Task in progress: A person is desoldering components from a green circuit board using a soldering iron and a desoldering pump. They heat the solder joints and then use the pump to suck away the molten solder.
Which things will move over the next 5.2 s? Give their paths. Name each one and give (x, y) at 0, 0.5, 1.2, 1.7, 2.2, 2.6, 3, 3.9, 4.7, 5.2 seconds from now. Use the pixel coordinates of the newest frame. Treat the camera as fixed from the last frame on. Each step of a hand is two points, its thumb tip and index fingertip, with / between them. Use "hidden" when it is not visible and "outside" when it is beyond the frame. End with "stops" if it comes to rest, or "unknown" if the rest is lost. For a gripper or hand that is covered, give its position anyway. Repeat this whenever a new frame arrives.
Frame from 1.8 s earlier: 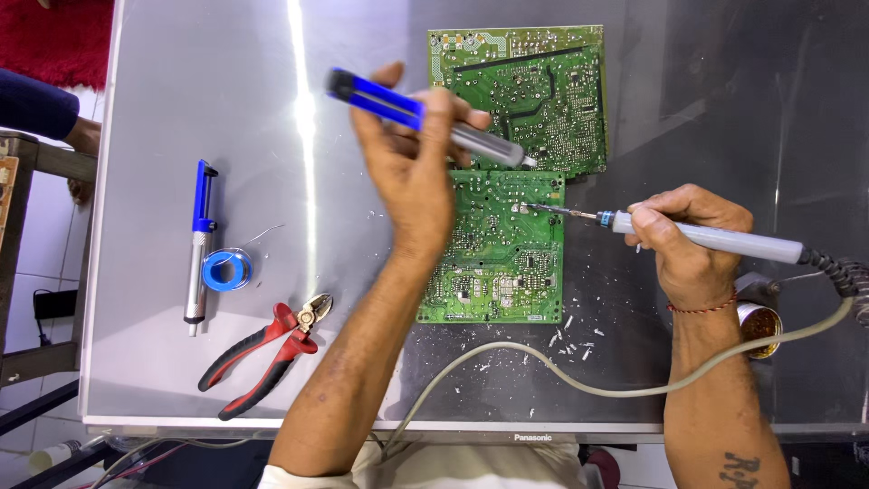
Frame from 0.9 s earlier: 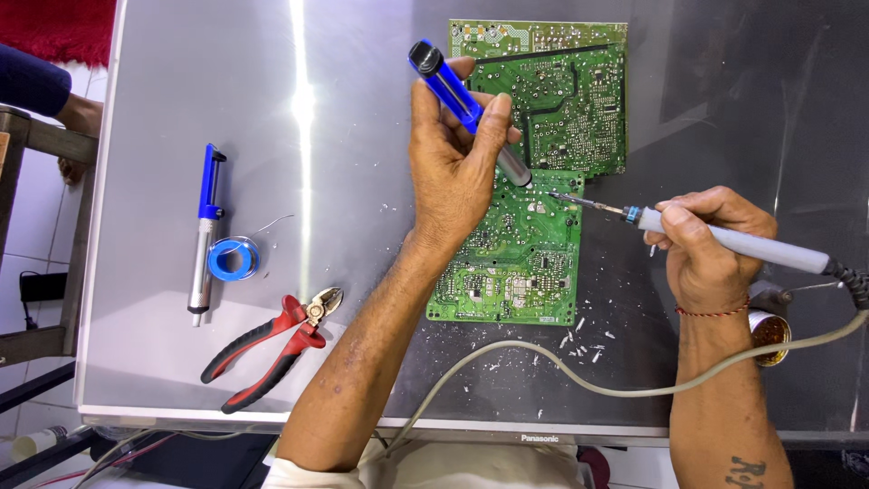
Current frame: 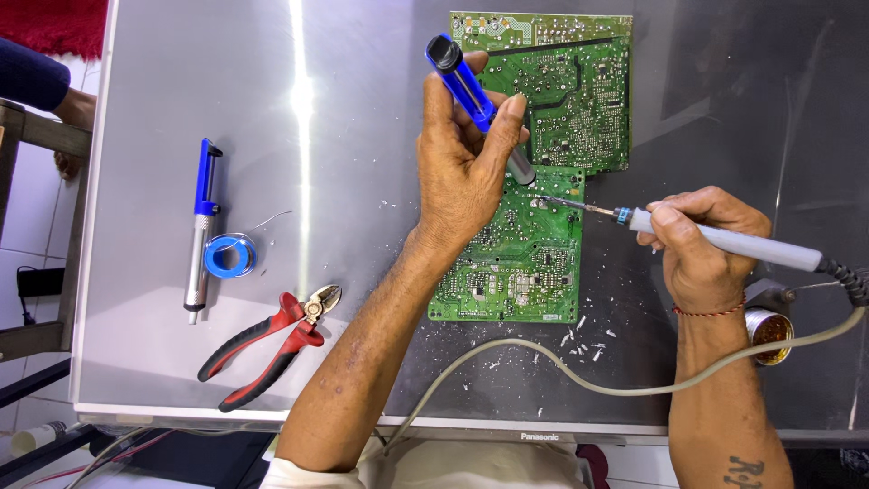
blue and silver desoldering pump: (492, 122) (497, 123) (489, 120) (490, 122) (486, 121) (438, 101) (425, 130) (479, 88) (501, 117) (496, 118)
left hand: (517, 104)/(486, 64) (525, 106)/(493, 65) (514, 101)/(483, 64) (519, 102)/(488, 67) (498, 94)/(486, 65) (412, 62)/(424, 34) (368, 62)/(445, 135) (497, 64)/(474, 39) (542, 106)/(503, 72) (535, 105)/(497, 76)

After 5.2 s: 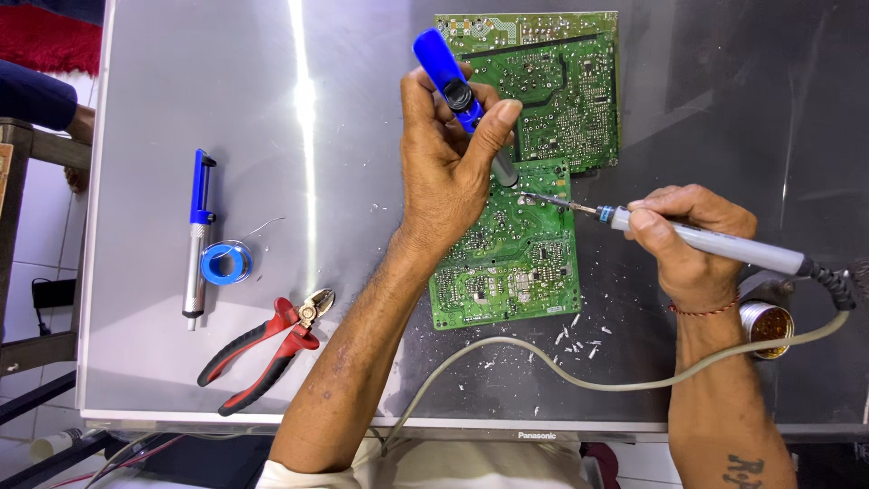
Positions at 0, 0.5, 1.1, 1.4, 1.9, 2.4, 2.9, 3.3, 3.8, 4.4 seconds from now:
blue and silver desoldering pump: (472, 120) (473, 119) (478, 124) (482, 126) (491, 120) (477, 117) (458, 108) (431, 102) (373, 90) (298, 141)
grey corded soldering iron: (676, 232) (678, 225) (677, 227) (677, 226) (678, 225) (710, 228) (698, 227) (706, 221) (721, 215) (720, 222)
left hand: (509, 105)/(471, 78) (510, 108)/(474, 79) (516, 113)/(477, 85) (519, 115)/(480, 89) (512, 116)/(499, 74) (504, 109)/(484, 87) (479, 95)/(461, 77) (435, 75)/(420, 63) (353, 46)/(381, 26) (257, 97)/(233, 23)
right hand: (639, 211)/(639, 212) (645, 202)/(641, 206) (642, 201)/(638, 205) (641, 201)/(638, 205) (642, 202)/(638, 204) (680, 202)/(675, 204) (667, 202)/(665, 205) (682, 200)/(672, 202) (700, 194)/(690, 200) (698, 194)/(689, 198)

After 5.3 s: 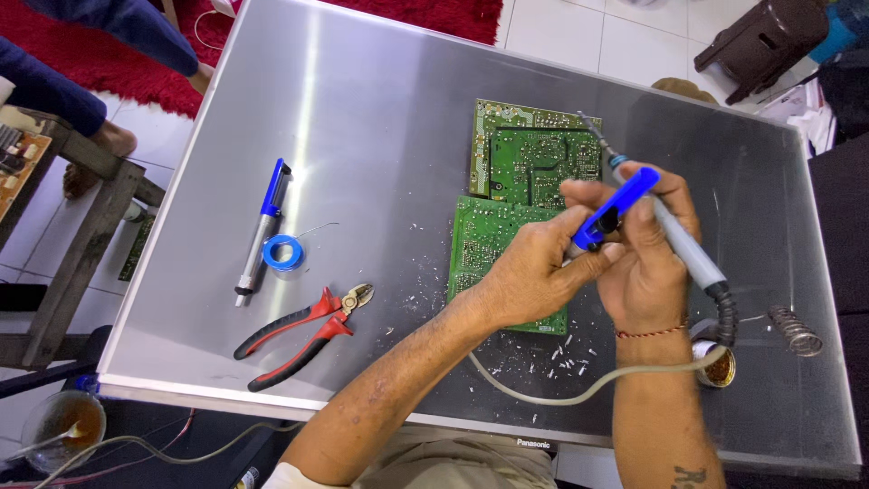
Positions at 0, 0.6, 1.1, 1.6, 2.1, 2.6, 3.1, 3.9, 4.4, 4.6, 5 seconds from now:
blue and silver desoldering pump: (591, 235) (581, 228) (582, 222) (600, 238) (551, 208) (455, 179) (479, 201) (446, 164) (459, 178) (459, 181) (463, 186)
grey corded soldering iron: (661, 217) (642, 189) (657, 196) (675, 222) (690, 230) (700, 265) (610, 272) (669, 269) (662, 270) (643, 270) (609, 269)
left hand: (613, 252)/(590, 254) (611, 232)/(602, 206) (615, 226)/(603, 168) (638, 243)/(626, 194) (597, 216)/(582, 202) (436, 146)/(463, 161) (450, 171)/(478, 179) (430, 123)/(471, 139) (421, 131)/(477, 135) (423, 141)/(471, 146) (415, 146)/(460, 156)
right hand: (638, 204)/(626, 174) (607, 216)/(629, 156) (597, 207)/(634, 151) (622, 221)/(654, 184) (663, 228)/(673, 203) (652, 255)/(683, 237) (537, 277)/(580, 250) (609, 262)/(639, 244) (600, 258)/(628, 237) (577, 271)/(608, 245) (535, 277)/(577, 245)

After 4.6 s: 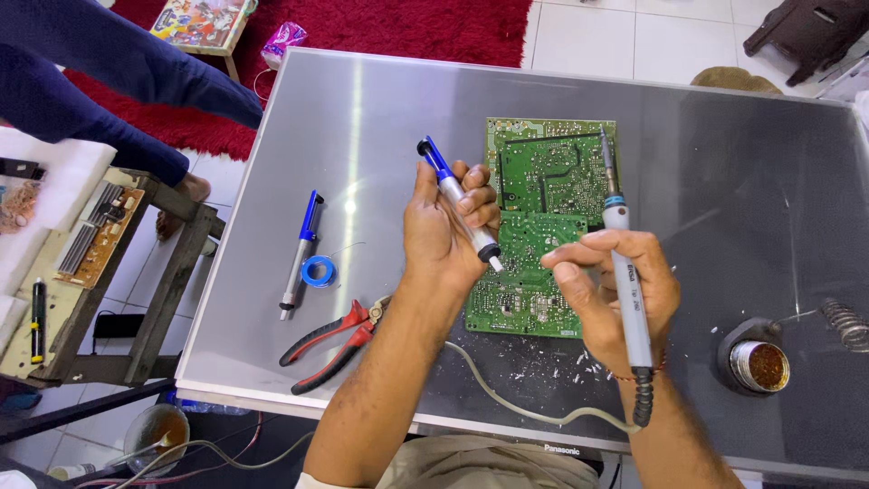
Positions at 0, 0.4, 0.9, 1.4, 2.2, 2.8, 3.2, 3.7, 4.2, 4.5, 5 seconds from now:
blue and silver desoldering pump: (456, 197) (453, 200) (459, 198) (576, 258) (620, 231) (513, 204) (461, 146) (516, 171) (513, 186) (517, 194) (517, 194)
grey corded soldering iron: (623, 265) (585, 265) (633, 247) (660, 221) (687, 203) (692, 234) (757, 230) (702, 251) (700, 257) (692, 260) (691, 262)
left hand: (423, 165)/(461, 165) (417, 170)/(453, 174) (432, 160)/(470, 178) (593, 280)/(600, 257) (603, 239)/(601, 283) (511, 184)/(534, 212) (476, 132)/(482, 145) (538, 156)/(536, 169) (525, 172)/(532, 184) (533, 182)/(535, 191) (535, 183)/(536, 189)
right hand: (561, 270)/(587, 243) (519, 278)/(551, 245) (575, 245)/(597, 224) (651, 209)/(634, 186) (620, 235)/(657, 165) (641, 225)/(664, 204) (833, 218)/(730, 202) (676, 235)/(673, 242) (678, 245)/(675, 245) (669, 247)/(669, 253) (667, 248)/(671, 251)

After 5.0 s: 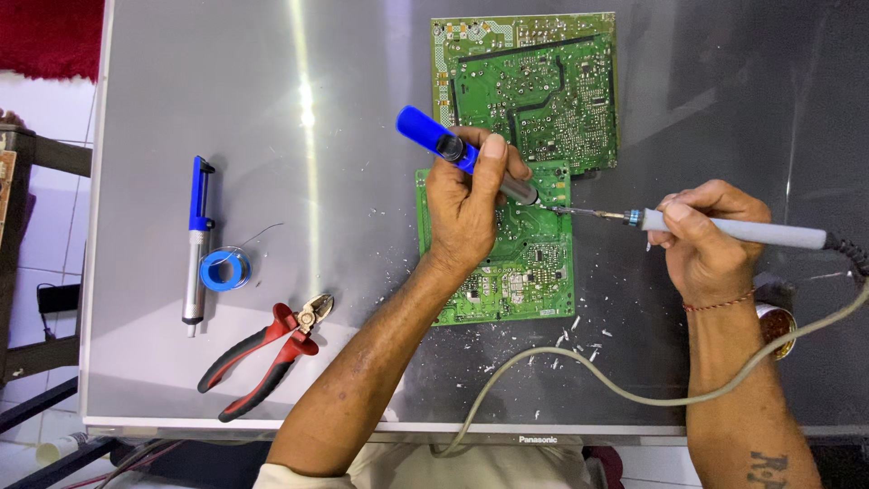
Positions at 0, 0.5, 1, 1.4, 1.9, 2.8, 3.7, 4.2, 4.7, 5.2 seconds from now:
blue and silver desoldering pump: (472, 160) (482, 155) (486, 160) (484, 161) (478, 164) (490, 104) (518, 153) (522, 154) (514, 150) (510, 147)
grey corded soldering iron: (702, 227) (702, 229) (697, 254) (672, 290) (663, 296) (678, 279) (674, 285) (671, 289) (681, 277) (681, 276)
left hand: (496, 143)/(498, 150) (512, 142)/(510, 150) (519, 147)/(515, 154) (518, 150)/(513, 153) (511, 149)/(507, 151) (507, 86)/(519, 83) (548, 161)/(534, 136) (548, 165)/(532, 141) (540, 161)/(526, 132) (536, 155)/(523, 134)
right hand: (673, 207)/(677, 211) (672, 205)/(672, 215) (656, 232)/(663, 236) (623, 255)/(640, 265) (631, 263)/(640, 268) (650, 253)/(657, 253) (643, 257)/(647, 259) (639, 257)/(647, 262) (655, 246)/(661, 258) (655, 249)/(662, 252)

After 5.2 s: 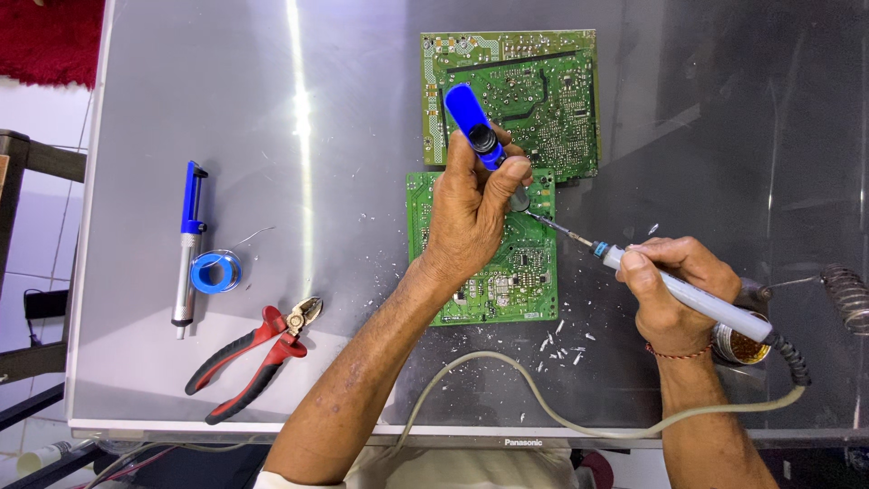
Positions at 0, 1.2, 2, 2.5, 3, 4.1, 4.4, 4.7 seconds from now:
blue and silver desoldering pump: (493, 155) (480, 154) (479, 149) (470, 145) (474, 147) (482, 153) stops
grey corded soldering iron: (659, 280) (661, 282) (664, 271) (651, 266) (652, 268) (640, 276) (638, 278) (656, 267)
left hand: (517, 162)/(506, 142) (504, 155)/(499, 141) (506, 152)/(495, 138) (495, 149)/(482, 131) (499, 150)/(486, 135) (508, 159)/(492, 137) stops
right hand: (634, 254)/(641, 257) (638, 254)/(645, 260) (646, 244)/(648, 247) (626, 239)/(632, 238) (629, 242)/(634, 240) (616, 248)/(625, 254) (615, 251)/(625, 252) (636, 235)/(635, 248)

